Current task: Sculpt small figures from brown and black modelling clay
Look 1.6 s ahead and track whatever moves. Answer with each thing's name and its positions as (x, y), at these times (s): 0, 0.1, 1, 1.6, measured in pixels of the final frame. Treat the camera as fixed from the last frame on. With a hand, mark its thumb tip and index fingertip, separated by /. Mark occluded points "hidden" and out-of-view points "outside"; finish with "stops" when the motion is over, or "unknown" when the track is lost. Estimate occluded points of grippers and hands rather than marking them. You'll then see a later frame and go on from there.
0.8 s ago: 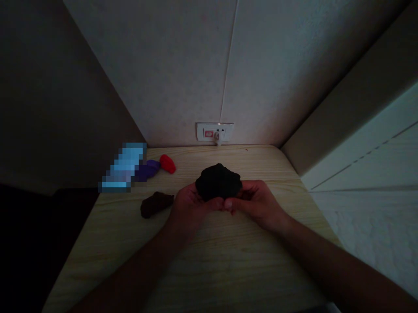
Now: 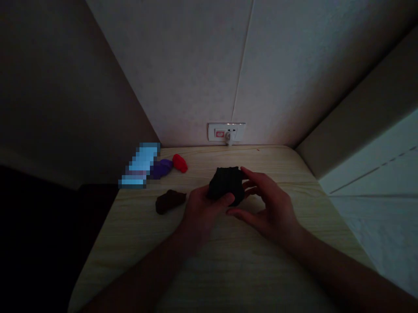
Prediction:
black modelling clay lump: (227, 184) (232, 189) (233, 192) (213, 182)
left hand: (235, 195)/(232, 187) (239, 201)/(237, 192) (240, 207)/(232, 178) (217, 178)/(216, 174)
right hand: (231, 211)/(240, 170) (231, 211)/(237, 173) (237, 209)/(235, 193) (232, 216)/(226, 194)

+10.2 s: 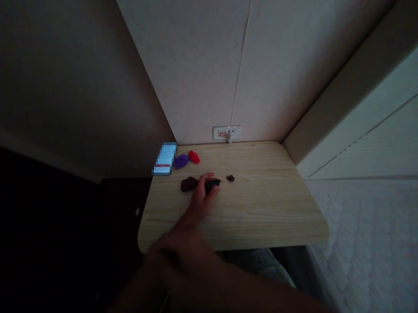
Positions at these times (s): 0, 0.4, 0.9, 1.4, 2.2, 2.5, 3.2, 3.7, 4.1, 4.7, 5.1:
black modelling clay lump: (212, 184) (226, 187) (227, 176) (225, 170) (223, 167) (222, 170) (219, 170) (218, 172) stops
left hand: (216, 186)/(215, 177) (232, 189)/(231, 181) (227, 173)/(227, 170) (224, 168)/(224, 165) (228, 172)/(221, 161) (225, 173)/(222, 164) (224, 172)/(221, 166) (225, 175)/(221, 168) (226, 176)/(224, 170) (223, 173)/(221, 170) (224, 175)/(220, 171)

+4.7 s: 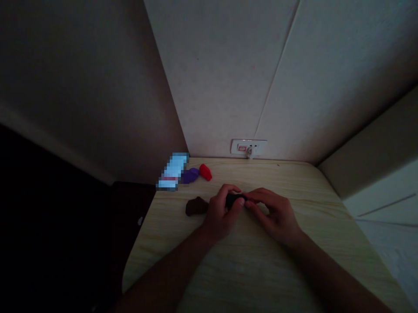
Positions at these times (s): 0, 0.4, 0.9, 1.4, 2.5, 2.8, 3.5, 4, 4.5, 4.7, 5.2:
black modelling clay lump: (234, 200) (233, 198) (235, 197) (231, 195) (231, 196) (232, 195) (234, 196) (233, 197) (234, 198) (235, 197) (230, 191)
left hand: (242, 198)/(239, 192) (243, 200)/(237, 193) (243, 199)/(240, 192) (240, 195)/(238, 195) (240, 193)/(236, 197) (241, 197)/(237, 193) (242, 199)/(238, 193) (240, 198)/(237, 193) (241, 198)/(241, 190) (241, 198)/(244, 190) (237, 192)/(237, 186)
right hand: (247, 203)/(240, 197) (247, 201)/(243, 198) (248, 199)/(245, 197) (247, 203)/(243, 198) (248, 200)/(244, 201) (248, 201)/(242, 197) (249, 199)/(245, 197) (247, 200)/(243, 196) (248, 199)/(246, 197) (250, 198)/(247, 195) (261, 184)/(261, 180)

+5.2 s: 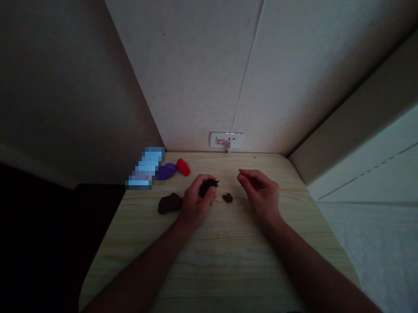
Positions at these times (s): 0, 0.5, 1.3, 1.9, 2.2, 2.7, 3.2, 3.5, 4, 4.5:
black modelling clay lump: (208, 186) (211, 188) (209, 187) (211, 188) (211, 188) (212, 190) (214, 190) stops
right hand: (238, 177)/(238, 173) (228, 185)/(234, 187) (235, 177)/(233, 178) (237, 174)/(236, 175) (245, 168)/(241, 186) (235, 174)/(232, 177) (237, 172)/(235, 176) (234, 175)/(237, 176) (234, 174)/(237, 177) (239, 169)/(237, 181)

